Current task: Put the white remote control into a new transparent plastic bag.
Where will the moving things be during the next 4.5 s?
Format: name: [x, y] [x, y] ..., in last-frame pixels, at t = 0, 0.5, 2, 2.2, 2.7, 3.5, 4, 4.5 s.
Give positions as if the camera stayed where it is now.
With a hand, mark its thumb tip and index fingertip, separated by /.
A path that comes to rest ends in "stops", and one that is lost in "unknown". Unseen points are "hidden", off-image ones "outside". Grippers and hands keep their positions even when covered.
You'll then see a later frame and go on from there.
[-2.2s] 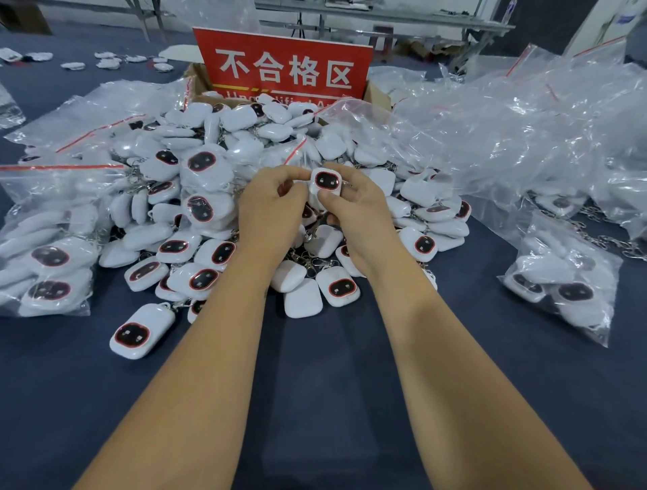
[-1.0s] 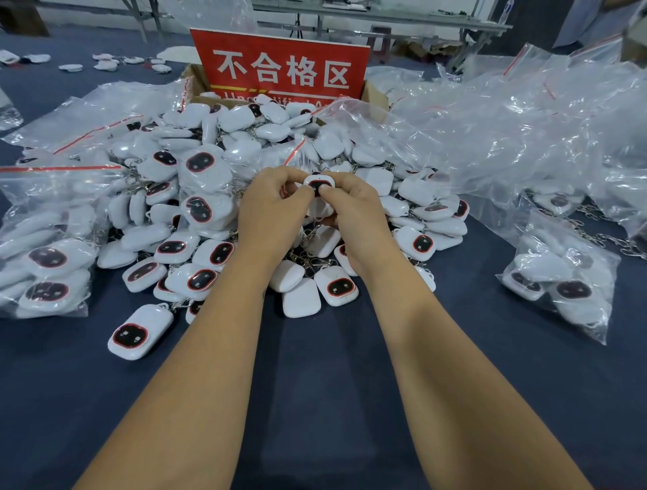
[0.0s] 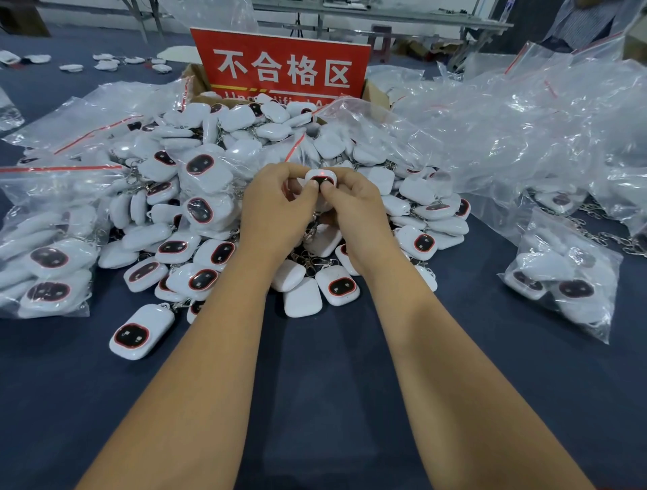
clear zip bag with red seal: [241, 185] [245, 193] [245, 195] [243, 195] [241, 197] [246, 201] stops
white keychain remote control: [320, 188] [335, 153] hidden hidden hidden hidden hidden hidden
left hand: [311, 179]/[318, 173] [294, 169]/[308, 163] [254, 165]/[276, 152] [255, 167]/[277, 154] [258, 172]/[286, 160] [293, 166]/[303, 194] [310, 170]/[314, 193] [319, 175]/[325, 186]
right hand: [321, 188]/[314, 178] [331, 165]/[339, 150] [285, 236]/[293, 213] [286, 244]/[287, 216] [324, 194]/[329, 172] [324, 188]/[326, 162] [324, 194]/[329, 171] [328, 183]/[317, 174]

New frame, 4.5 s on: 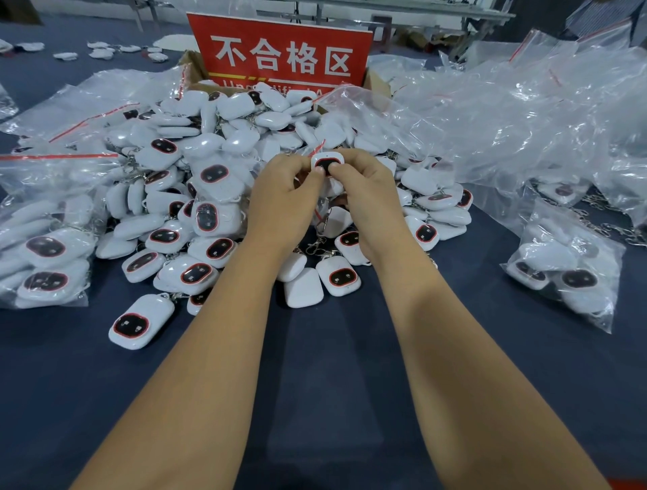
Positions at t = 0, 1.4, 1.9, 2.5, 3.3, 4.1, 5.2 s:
clear zip bag with red seal: [247, 190] [247, 189] [249, 190] [254, 193] [249, 201] stops
white keychain remote control: [327, 171] [325, 169] [327, 157] hidden hidden hidden hidden
left hand: [320, 163]/[326, 175] [298, 162]/[318, 154] [299, 161]/[311, 148] [314, 148]/[323, 133] [295, 157]/[313, 147] [274, 161]/[294, 150] [277, 169]/[298, 146]
right hand: [329, 171]/[318, 162] [329, 166]/[325, 159] [327, 166]/[337, 155] [307, 182]/[288, 182] [318, 181]/[312, 161] [300, 221]/[305, 206] [331, 165]/[322, 156]

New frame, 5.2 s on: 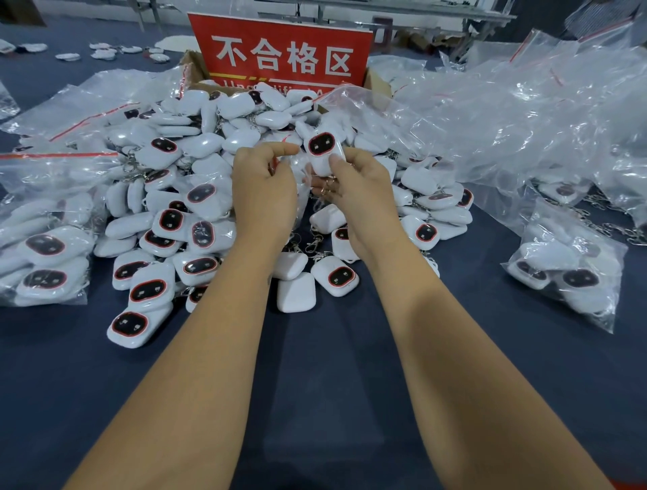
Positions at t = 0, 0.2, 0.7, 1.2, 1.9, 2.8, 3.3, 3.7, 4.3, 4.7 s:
white keychain remote control: [325, 153] [322, 160] [326, 165] [325, 167] [324, 171] [342, 166] [343, 145] [314, 173] hidden hidden
left hand: [277, 168]/[298, 145] [290, 163]/[306, 146] [307, 156]/[314, 152] [309, 158]/[313, 162] [314, 163]/[317, 160] [300, 171]/[308, 141] [300, 157]/[311, 146] [295, 149]/[310, 132] [303, 153]/[317, 138] [274, 153]/[301, 141]
right hand: [331, 164]/[322, 155] [315, 175]/[312, 163] [322, 177]/[314, 161] [323, 170]/[316, 154] [328, 172]/[318, 161] [333, 171]/[339, 162] [331, 153]/[343, 147] [300, 180]/[294, 173] [310, 187]/[321, 165] [337, 172]/[326, 174]

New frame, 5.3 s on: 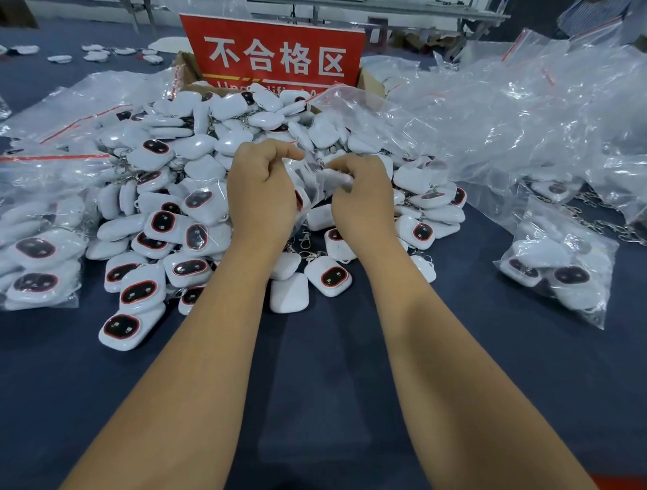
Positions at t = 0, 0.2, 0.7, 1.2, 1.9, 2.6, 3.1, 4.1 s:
white keychain remote control: [334, 180] [328, 160] [332, 165] [319, 165] [316, 169] [318, 172] [316, 171] [326, 147]
left hand: [268, 164]/[302, 154] [271, 159]/[304, 145] [297, 173]/[309, 151] [293, 159]/[298, 152] [301, 160]/[301, 166] [306, 162]/[304, 162] [306, 163]/[303, 165] [293, 160]/[303, 138]
right hand: [348, 194]/[326, 170] [343, 183]/[321, 162] [324, 179]/[348, 149] [318, 178]/[317, 152] [313, 177]/[312, 161] [321, 174]/[314, 159] [319, 178]/[309, 159] [327, 156]/[344, 145]

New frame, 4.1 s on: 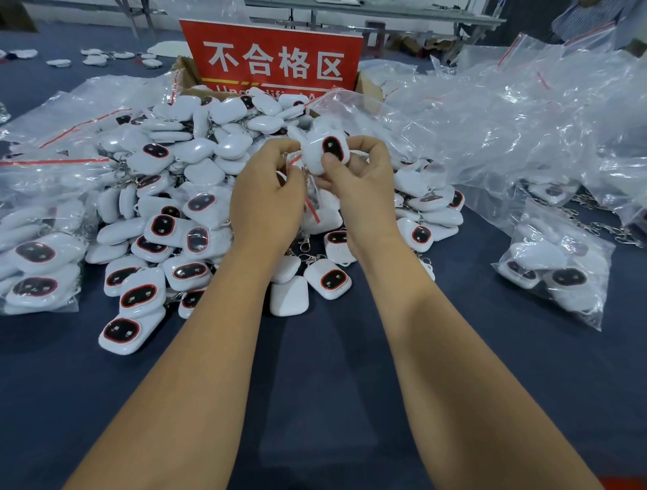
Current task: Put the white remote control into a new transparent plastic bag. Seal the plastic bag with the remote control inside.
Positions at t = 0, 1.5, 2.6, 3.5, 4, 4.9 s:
clear zip bag with red seal: [248, 205] [324, 215] [311, 214] [310, 220] stops
left hand: [292, 164]/[302, 142] [337, 165]/[336, 194] [270, 142]/[274, 159] [270, 157]/[281, 166] [264, 157]/[268, 157] [273, 158]/[280, 162]
right hand: [326, 159]/[343, 149] [342, 148]/[356, 144] [344, 155]/[348, 166] [349, 163]/[346, 166] [349, 162]/[347, 164] [328, 165]/[328, 166]

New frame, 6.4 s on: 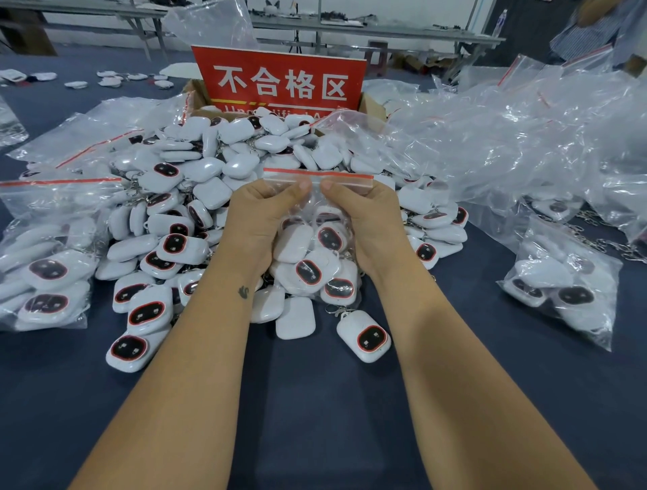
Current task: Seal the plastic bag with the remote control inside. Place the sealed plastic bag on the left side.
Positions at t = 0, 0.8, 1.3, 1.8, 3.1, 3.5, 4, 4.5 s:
clear zip bag with red seal: [315, 240] [315, 238] [316, 238] [315, 239] [315, 241] [311, 212] [66, 182] [71, 203]
left hand: [311, 185]/[310, 189] [289, 169]/[302, 183] [294, 168]/[301, 190] [312, 180]/[313, 189] [290, 172]/[314, 190] [284, 151]/[304, 167] [38, 136]/[45, 146] [144, 201]/[136, 152]
right hand: [320, 190]/[318, 187] [325, 185]/[321, 186] [325, 187]/[327, 186] [314, 192]/[314, 191] [341, 175]/[328, 179] [346, 148]/[324, 160] [94, 215]/[109, 194] [144, 274]/[142, 230]

